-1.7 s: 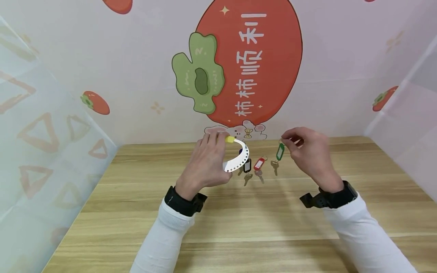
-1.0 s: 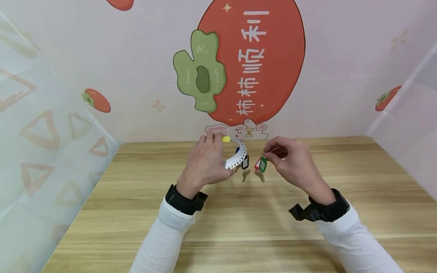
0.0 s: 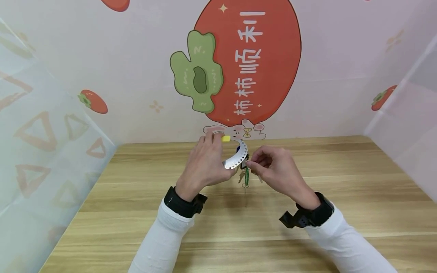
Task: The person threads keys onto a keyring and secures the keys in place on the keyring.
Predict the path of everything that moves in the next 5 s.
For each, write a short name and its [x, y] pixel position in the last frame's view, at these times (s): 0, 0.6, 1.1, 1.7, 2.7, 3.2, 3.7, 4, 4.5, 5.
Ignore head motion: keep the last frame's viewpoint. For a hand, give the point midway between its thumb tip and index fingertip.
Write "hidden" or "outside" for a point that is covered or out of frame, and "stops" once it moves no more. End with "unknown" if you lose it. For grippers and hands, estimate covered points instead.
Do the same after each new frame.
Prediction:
key with green tag: [247, 180] [248, 178] [249, 177] [249, 175] [248, 175] [247, 173] [247, 172] [246, 172] [243, 172] [240, 167]

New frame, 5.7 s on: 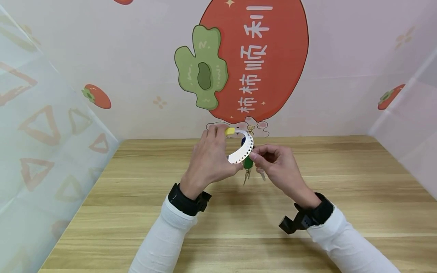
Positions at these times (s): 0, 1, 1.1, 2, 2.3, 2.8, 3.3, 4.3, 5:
metal keyring plate with yellow handle and attached keys: [240, 149] [240, 148] [240, 148] [237, 150] [238, 150] [238, 150] [238, 150] [243, 156] [245, 156]
key with green tag: [248, 167] [248, 168] [248, 168] [243, 171] [245, 172] [246, 170] [245, 168] [250, 176] [251, 179]
left hand: [232, 146] [231, 145] [231, 145] [227, 148] [227, 148] [228, 147] [229, 148] [234, 154] [236, 156]
right hand: [248, 157] [248, 158] [247, 158] [244, 163] [246, 162] [246, 160] [249, 156] [251, 161] [254, 167]

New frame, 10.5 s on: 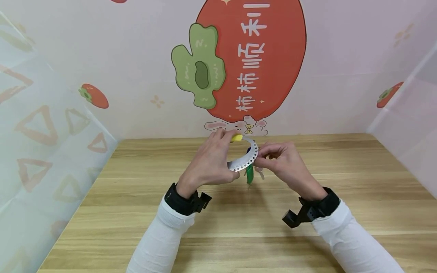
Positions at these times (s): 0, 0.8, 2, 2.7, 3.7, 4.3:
metal keyring plate with yellow handle and attached keys: [244, 155] [243, 153] [242, 155] [238, 152] stops
right hand: [250, 159] [251, 158] [250, 160] [258, 154] [266, 153] [264, 155]

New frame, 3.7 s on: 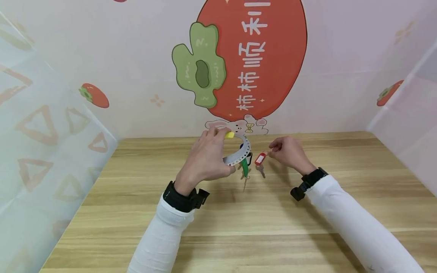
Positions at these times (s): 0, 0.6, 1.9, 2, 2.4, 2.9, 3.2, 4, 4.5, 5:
key with green tag: [245, 171] [246, 172] [247, 171] [246, 171] [245, 166] [246, 166] [247, 166] [245, 157] [248, 152] [248, 153]
key with red tag: [260, 162] [260, 163] [266, 153] [266, 153] [267, 153] [279, 168] [270, 185] [245, 192] [247, 181] [250, 177]
right hand: [267, 152] [265, 154] [266, 139] [266, 138] [266, 139] [263, 155] [253, 170] [238, 178] [244, 167] [248, 164]

